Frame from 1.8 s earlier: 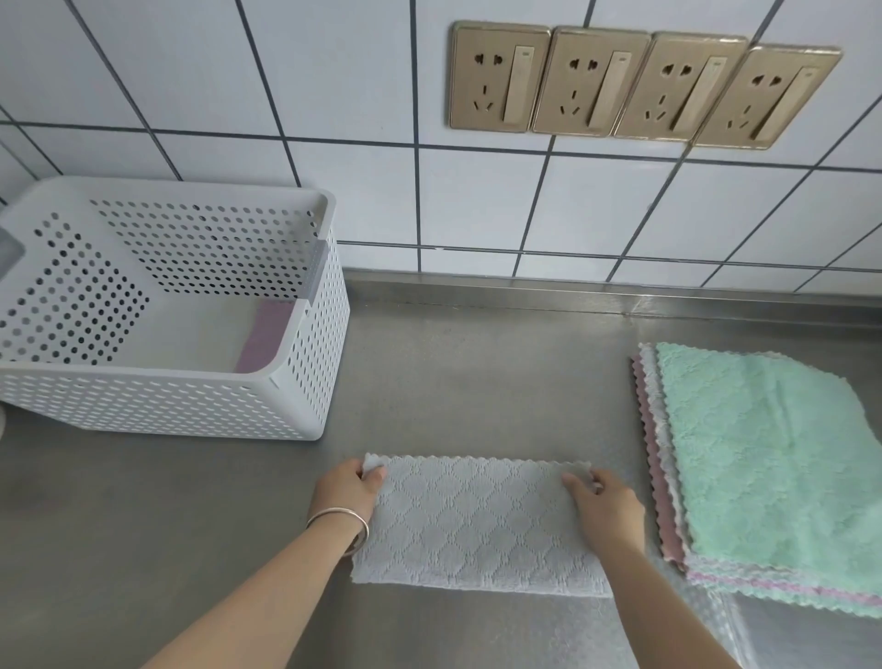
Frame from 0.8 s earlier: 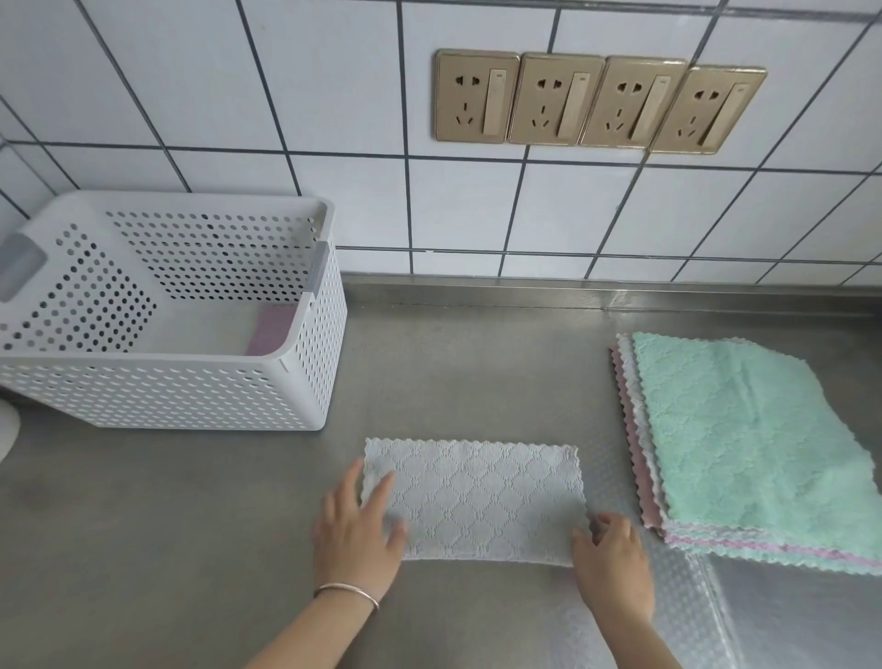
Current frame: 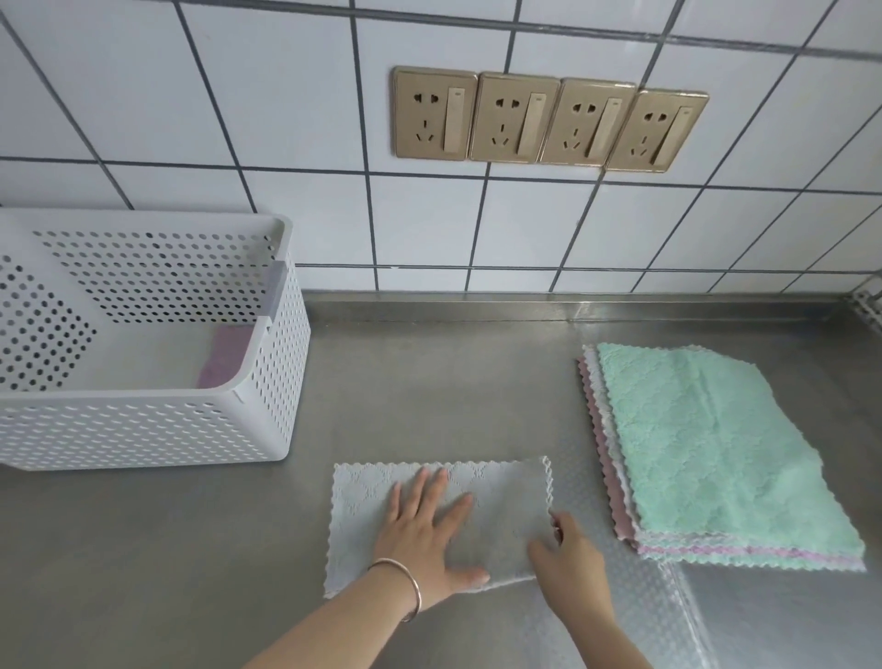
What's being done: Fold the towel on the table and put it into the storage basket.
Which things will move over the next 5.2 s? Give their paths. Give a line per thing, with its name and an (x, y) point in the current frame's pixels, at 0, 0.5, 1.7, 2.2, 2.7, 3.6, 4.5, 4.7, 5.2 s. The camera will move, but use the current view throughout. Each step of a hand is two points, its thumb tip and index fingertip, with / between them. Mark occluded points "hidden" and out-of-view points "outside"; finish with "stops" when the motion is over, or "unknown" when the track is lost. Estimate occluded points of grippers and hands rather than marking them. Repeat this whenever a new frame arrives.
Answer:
light gray towel: (444, 524) (417, 513) (394, 526) (388, 522) (391, 528) (178, 379) (145, 360) stops
left hand: (492, 565)/(472, 483) (402, 481)/(390, 513) (386, 530)/(379, 493) (386, 533)/(369, 487) (335, 545)/(333, 524) (52, 348)/(109, 329) (97, 345)/(101, 349) (89, 346)/(97, 336) (111, 332)/(123, 334)
right hand: (538, 540)/(538, 518) (429, 589)/(413, 519) (406, 534)/(409, 506) (399, 523)/(408, 484) (440, 528)/(445, 512) (279, 340)/(260, 375) (195, 357)/(189, 356) (193, 358)/(191, 358) (184, 352)/(172, 355)

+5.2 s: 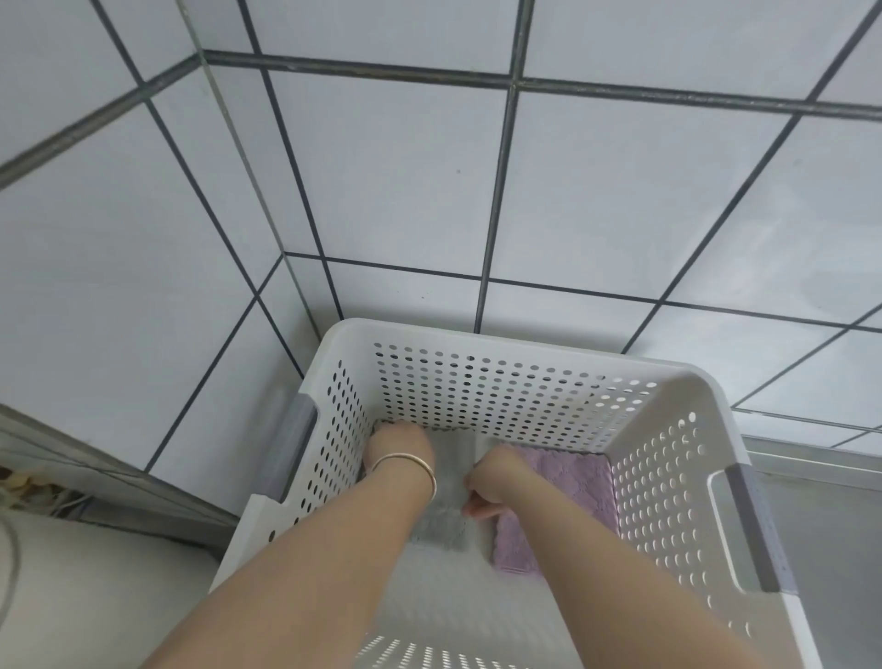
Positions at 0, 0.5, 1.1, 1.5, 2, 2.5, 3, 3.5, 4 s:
light gray towel: (444, 488) (433, 486) (456, 518) stops
left hand: (398, 443)/(396, 436) (398, 471)/(377, 422) (568, 443)/(579, 440) outside outside outside outside outside outside
right hand: (474, 481)/(468, 489) (449, 520)/(457, 430) (574, 455)/(568, 429) outside outside outside outside outside outside

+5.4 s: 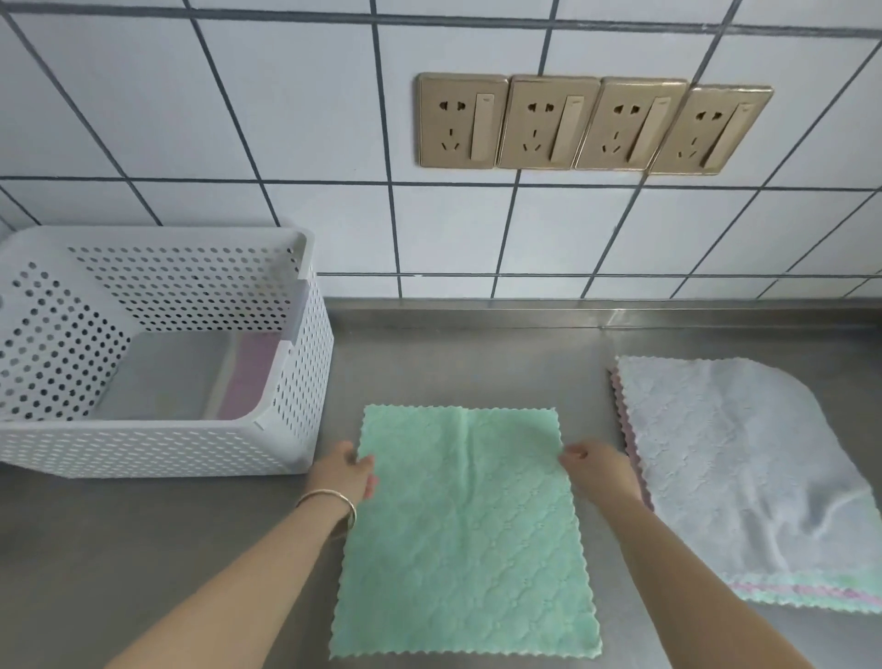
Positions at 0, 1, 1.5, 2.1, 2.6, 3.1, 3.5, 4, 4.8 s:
green and pink two-sided towel: (464, 521) (466, 512) (466, 512) (465, 532) (469, 556) (467, 542) stops
left hand: (364, 460)/(363, 470) (432, 571)/(429, 515) outside/(396, 590) (363, 591)/(369, 591) (366, 528)/(352, 541) (368, 488)/(367, 488) (363, 478)/(359, 488) (380, 560)/(373, 508) (461, 597)/(453, 530)
right hand: (569, 461)/(560, 474) (473, 585)/(471, 533) (540, 664)/(536, 607) (591, 602)/(594, 623) (582, 529)/(589, 545) (568, 500)/(560, 507) (570, 495)/(579, 488) (570, 578)/(585, 544) (561, 562)/(579, 520)

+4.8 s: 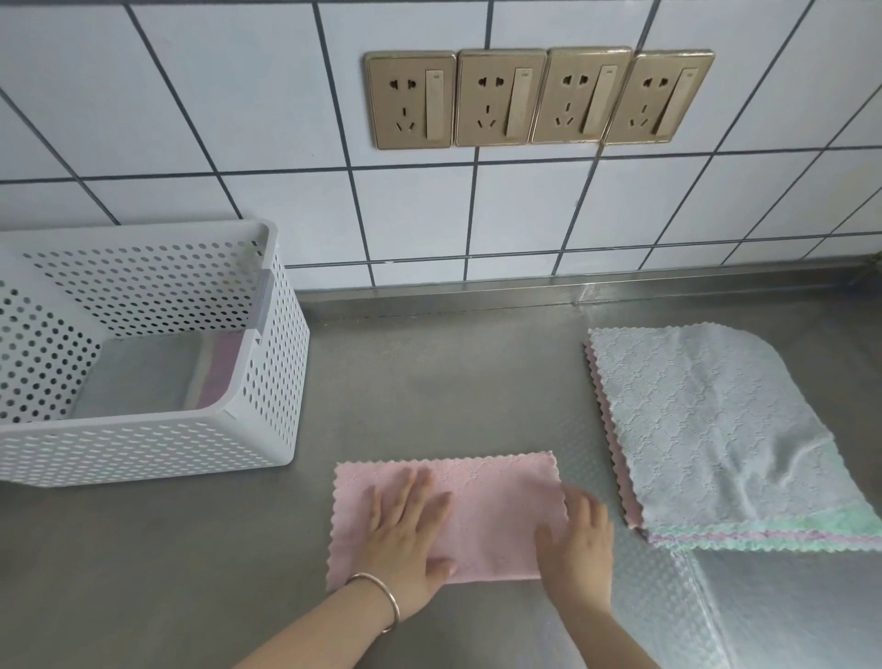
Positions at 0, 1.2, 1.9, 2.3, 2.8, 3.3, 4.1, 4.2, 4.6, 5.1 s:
green and pink two-sided towel: (451, 519) (400, 519) (392, 520) (390, 522) (395, 519) (398, 522) (402, 531) (376, 494) (62, 297) (142, 359)
left hand: (449, 574)/(439, 511) (356, 497)/(365, 469) (338, 503)/(330, 474) (329, 508)/(312, 476) (399, 533)/(387, 486) (377, 531)/(380, 488) (334, 512)/(361, 536) (288, 474)/(320, 512) outside (74, 344)/(82, 342)
right hand: (545, 532)/(561, 490) (440, 579)/(419, 509) (432, 579)/(408, 513) (413, 579)/(403, 521) (410, 519)/(417, 488) (416, 517)/(410, 470) (436, 506)/(433, 523) (423, 472)/(420, 500) (139, 273)/(119, 289) (194, 350)/(188, 350)

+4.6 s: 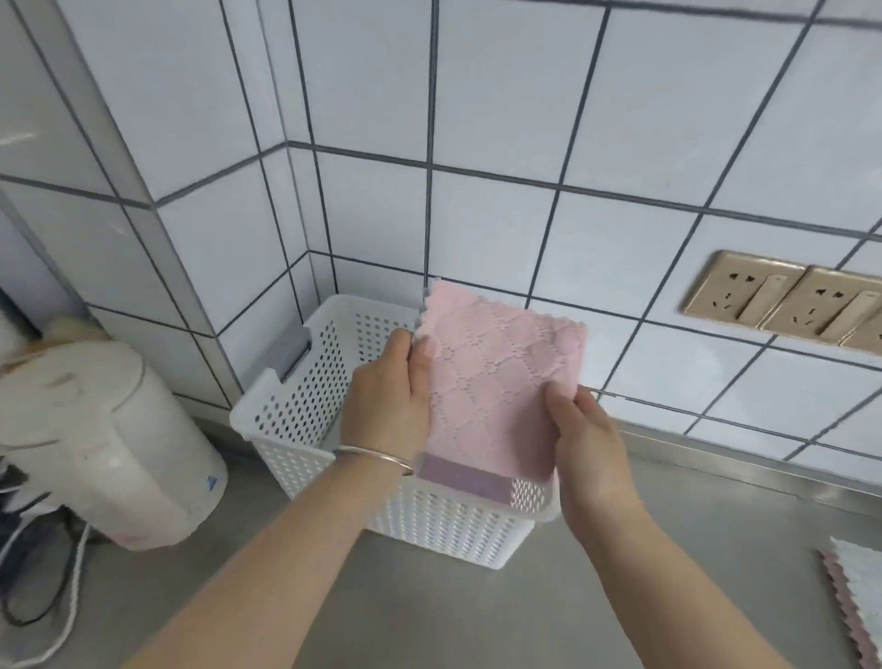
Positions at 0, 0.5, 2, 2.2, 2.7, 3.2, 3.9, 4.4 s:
green and pink two-sided towel: (496, 385) (389, 407) hidden (381, 416) stops
gray and purple two-sided towel: (863, 586) (863, 586) (863, 586) (863, 586) (863, 586) (863, 586) outside outside
left hand: (429, 332)/(420, 356) (352, 379)/(348, 377) unknown
right hand: (546, 381)/(522, 386) (430, 413)/(425, 412) unknown

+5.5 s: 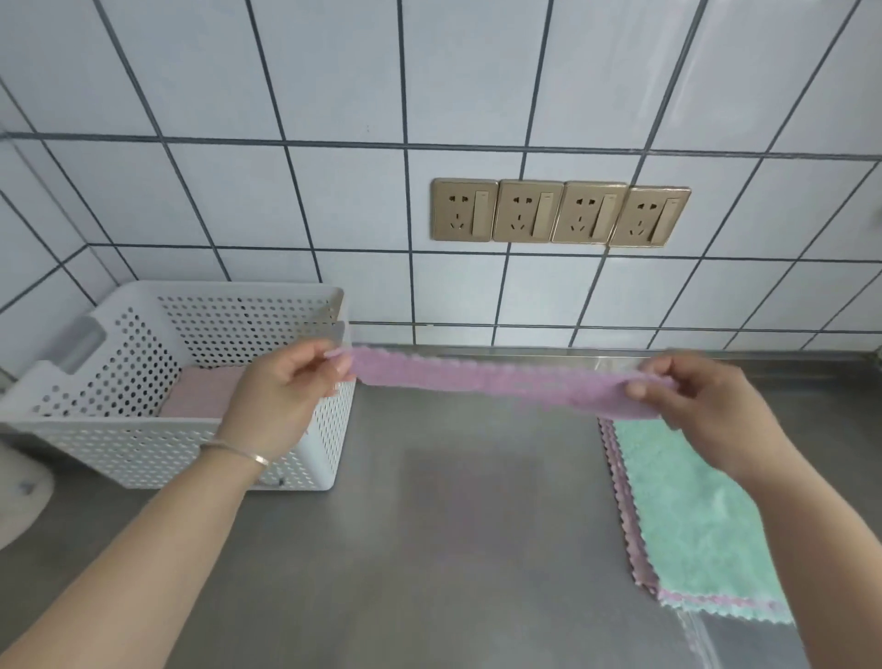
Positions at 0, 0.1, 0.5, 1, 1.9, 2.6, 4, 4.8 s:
gray and purple two-sided towel: (489, 381) (476, 415) (468, 518) (472, 524) (471, 515) (471, 515) (471, 573) (474, 562)
left hand: (355, 356)/(359, 352) (356, 429)/(362, 426) (378, 608)/(367, 621) (385, 438)/(382, 447) (442, 524)/(431, 492) (415, 649)/(430, 600) (375, 542)/(382, 547) (389, 503)/(379, 518)
right hand: (622, 382)/(633, 390) (606, 461)/(609, 460) (572, 615)/(564, 619) (561, 453)/(557, 454) (468, 537)/(475, 507) (538, 627)/(522, 593) (559, 559)/(558, 568) (560, 525)/(556, 526)

